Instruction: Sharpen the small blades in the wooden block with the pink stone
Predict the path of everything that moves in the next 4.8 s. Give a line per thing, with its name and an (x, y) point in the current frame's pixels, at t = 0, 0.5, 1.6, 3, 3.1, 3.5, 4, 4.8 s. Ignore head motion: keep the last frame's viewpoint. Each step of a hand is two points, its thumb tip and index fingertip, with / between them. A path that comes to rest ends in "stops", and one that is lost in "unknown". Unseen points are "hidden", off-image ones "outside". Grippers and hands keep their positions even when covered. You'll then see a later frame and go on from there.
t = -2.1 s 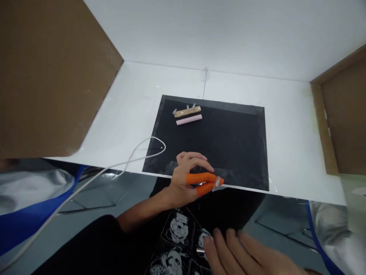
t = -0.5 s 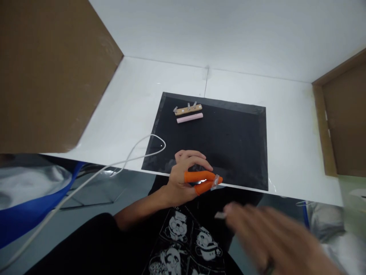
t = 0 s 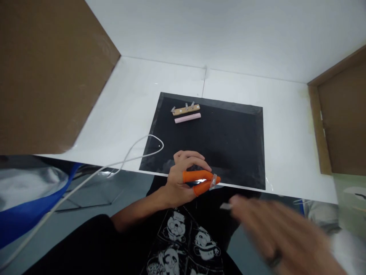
thin pale sharpening stick: (226, 206) (222, 211) (227, 186) (196, 241) (234, 184) (198, 242) (198, 242) (205, 225)
right hand: (256, 231)/(231, 207) (256, 236)/(228, 209) (246, 214)/(227, 196) (242, 246)/(215, 223) (240, 231)/(220, 210) (236, 241)/(217, 222) (247, 239)/(220, 227) (250, 236)/(220, 212)

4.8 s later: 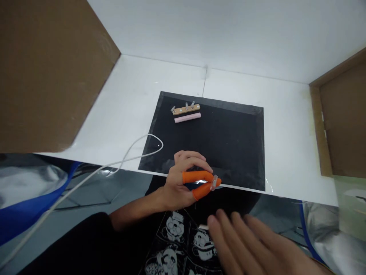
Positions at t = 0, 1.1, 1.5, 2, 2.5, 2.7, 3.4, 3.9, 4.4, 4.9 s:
small metal blade: (214, 183) (203, 153) (185, 109) (184, 108) stops
small metal blade: (186, 105) (186, 105) (186, 105) (186, 105) (186, 105) (186, 105) hidden hidden hidden (193, 143)
thin pale sharpening stick: (204, 227) (221, 171) (214, 155) (207, 153) (205, 155) (206, 155) (208, 156) stops
left hand: (217, 180)/(212, 180) (206, 152)/(201, 152) (185, 112)/(184, 113) (183, 112)/(183, 111) (185, 113)/(182, 107) (188, 112)/(183, 104) (191, 110)/(187, 109) (186, 103)/(191, 110) (190, 122)/(185, 124) (192, 143)/(193, 142)
right hand: (250, 239)/(219, 214) (240, 187)/(221, 177) (221, 160)/(213, 149) (213, 157)/(205, 150) (212, 159)/(204, 152) (213, 159)/(206, 153) (213, 160)/(208, 156) stops

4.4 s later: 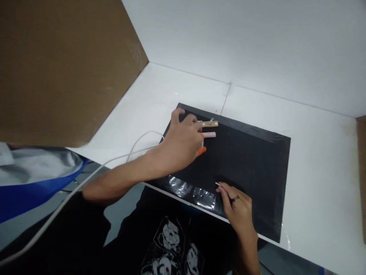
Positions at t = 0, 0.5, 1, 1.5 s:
left hand: (203, 145)/(198, 145) (202, 164)/(202, 163) (199, 167)/(200, 164) (202, 166)/(202, 168)
right hand: (221, 191)/(217, 185) (222, 188)/(218, 182) (223, 187)/(219, 181) (224, 187)/(224, 181)

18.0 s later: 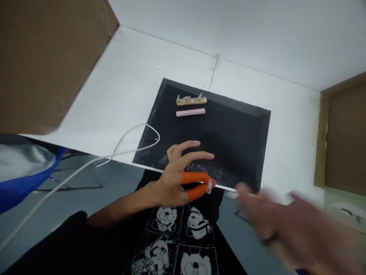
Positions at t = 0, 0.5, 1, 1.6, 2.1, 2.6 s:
small metal blade: (210, 185) (210, 183) (211, 180) (197, 103) (197, 96) (196, 96)
thin pale sharpening stick: hidden hidden (229, 187) (219, 171) (220, 168) (218, 166)
left hand: (209, 180)/(208, 184) (210, 179)/(208, 182) (211, 178)/(210, 179) (199, 108)/(195, 107) (197, 98)/(195, 100) (195, 100)/(194, 97)

